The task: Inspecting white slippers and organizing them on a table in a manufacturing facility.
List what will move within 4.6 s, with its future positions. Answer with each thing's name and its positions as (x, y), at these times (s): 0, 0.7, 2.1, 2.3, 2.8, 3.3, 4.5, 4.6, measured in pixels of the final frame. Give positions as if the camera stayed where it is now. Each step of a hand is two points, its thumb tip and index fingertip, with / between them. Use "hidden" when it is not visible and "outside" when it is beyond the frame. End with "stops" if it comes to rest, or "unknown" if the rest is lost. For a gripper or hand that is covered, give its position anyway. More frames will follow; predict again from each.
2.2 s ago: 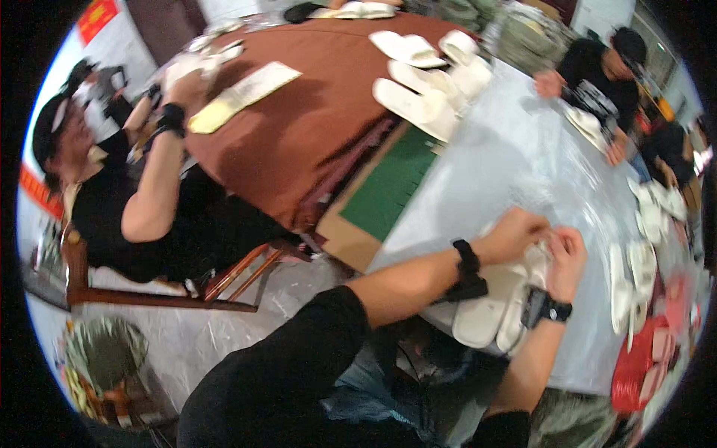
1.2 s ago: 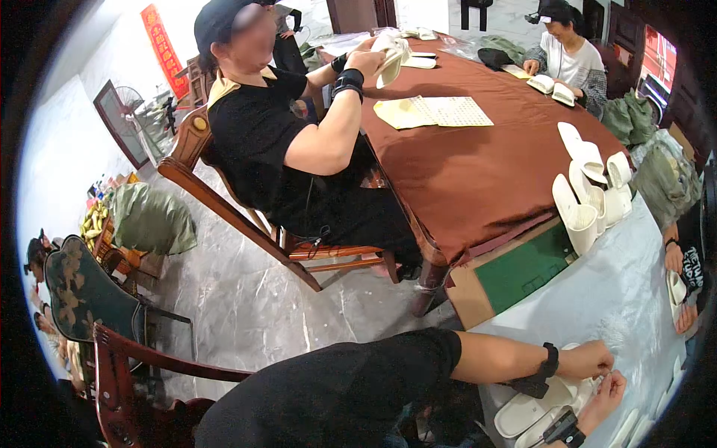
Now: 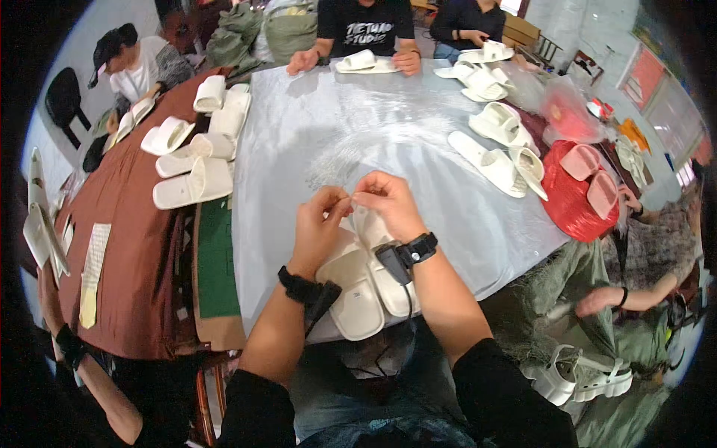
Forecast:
right hand: (358, 196)/(360, 193) (353, 203)/(355, 200) (353, 193)/(356, 192) (351, 194)/(354, 192) (352, 193)/(355, 192) (352, 196)/(353, 191) (357, 189)/(356, 182) (362, 190)/(361, 174)

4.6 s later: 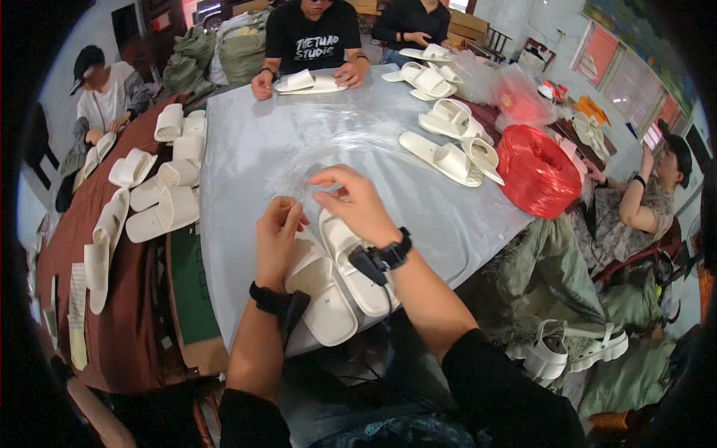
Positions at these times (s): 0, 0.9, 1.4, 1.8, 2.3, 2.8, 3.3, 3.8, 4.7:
pair of white slippers: (337, 274) (329, 260) (503, 166) (536, 152) (547, 158) stops
white slipper: (97, 272) (97, 272) (97, 272) (97, 272) (97, 272) (102, 244) (86, 249) (166, 315) (316, 287)
white slipper: (113, 220) (113, 220) (113, 220) (113, 220) (113, 220) (113, 220) (89, 195) (239, 245) (450, 237)
left hand: (299, 206)/(301, 204) (277, 193)/(273, 180) (268, 197)/(266, 184) (280, 212)/(280, 200) (268, 213)/(273, 199) (103, 235)/(85, 247) (87, 253)/(79, 251) (155, 320)/(142, 301) (248, 251)/(249, 246)
right hand: (318, 197)/(315, 183) (329, 285)/(318, 250) (502, 185)/(511, 163) (523, 167)/(525, 149) (428, 227)/(423, 208) (428, 226)/(424, 208) (427, 225)/(425, 206) (339, 255)/(323, 223) (517, 215)/(508, 207)

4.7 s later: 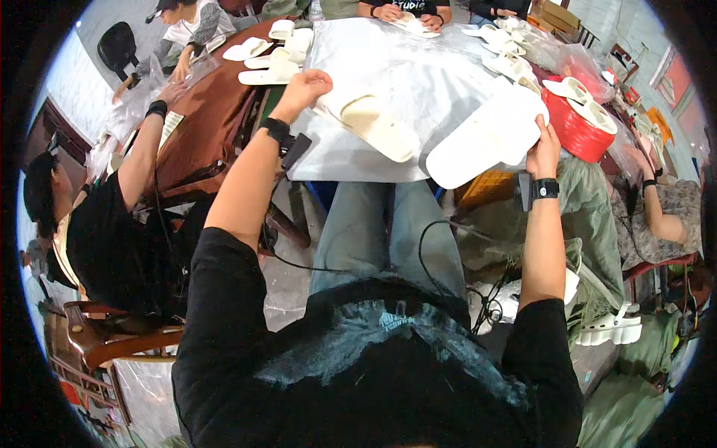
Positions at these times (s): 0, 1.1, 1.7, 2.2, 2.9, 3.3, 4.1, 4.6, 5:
white slipper: (370, 123) (308, 137) (318, 125) (354, 108) (357, 125) (360, 125) (363, 119) stops
white slipper: (487, 137) (395, 111) (406, 103) (420, 96) (415, 110) (405, 116) (404, 106) stops
left hand: (329, 88)/(330, 87) (307, 137)/(297, 132) (320, 132)/(313, 124) (351, 105)/(338, 96) (339, 133)/(331, 115) (345, 138)/(339, 120) (371, 91)/(371, 88) (345, 81)/(348, 79) (349, 82)/(350, 79)
right hand: (538, 116)/(533, 112) (411, 115)/(422, 92) (421, 122)/(440, 106) (437, 120)/(452, 105) (441, 137)/(444, 121) (433, 143)/(438, 126) (446, 122)/(446, 113) (381, 75)/(375, 71) (383, 76)/(378, 74)

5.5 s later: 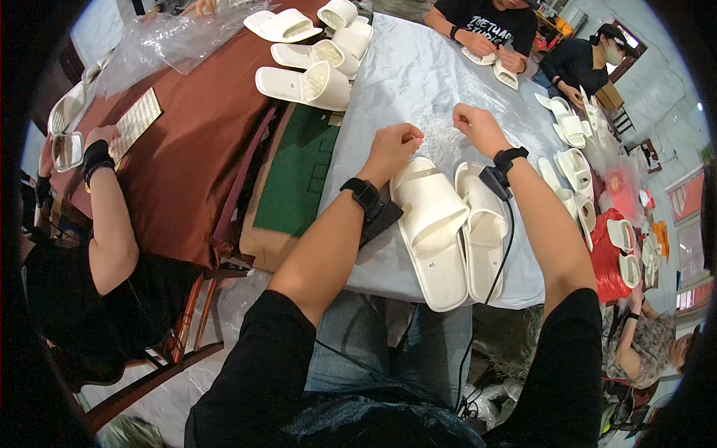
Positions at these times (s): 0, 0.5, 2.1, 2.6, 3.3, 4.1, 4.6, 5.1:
clear plastic loop fastener: (451, 123) (431, 126) hidden (451, 268) (398, 156) (434, 156) (454, 157) (468, 157)
left hand: (419, 141)/(419, 137) (423, 134)/(420, 126) (93, 189)/(100, 164) (435, 259)/(441, 256) (394, 153)/(391, 147) (444, 168)/(420, 163) (450, 142)/(450, 145) (473, 141)/(471, 141)
right hand: (460, 126)/(460, 124) (444, 126)/(446, 127) (457, 133)/(455, 130) (484, 287)/(456, 294) (502, 275)/(498, 284) (434, 210)/(433, 214) (504, 278)/(497, 265) (515, 274)/(503, 270)

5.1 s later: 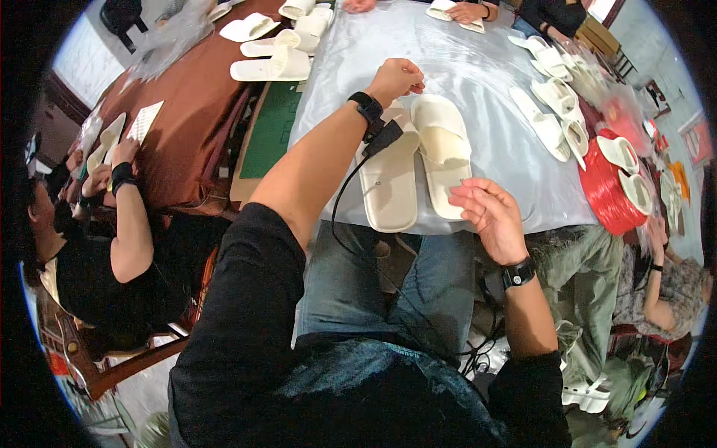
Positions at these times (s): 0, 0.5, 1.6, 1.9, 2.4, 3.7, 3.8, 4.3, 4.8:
clear plastic loop fastener: (423, 93) (432, 109) (424, 99) (453, 87) (410, 87) stops
left hand: (423, 77)/(423, 78) (433, 101)/(431, 102) (433, 83)/(432, 85) (448, 71)/(448, 73) (404, 82)/(406, 84) (401, 85)/(407, 88) (405, 86)/(412, 89) (406, 86)/(408, 86) (410, 88)/(410, 89)
right hand: (479, 187)/(467, 186) (452, 169)/(446, 172) (448, 146)/(444, 140) (466, 89)/(464, 87) (414, 92)/(416, 92) stops

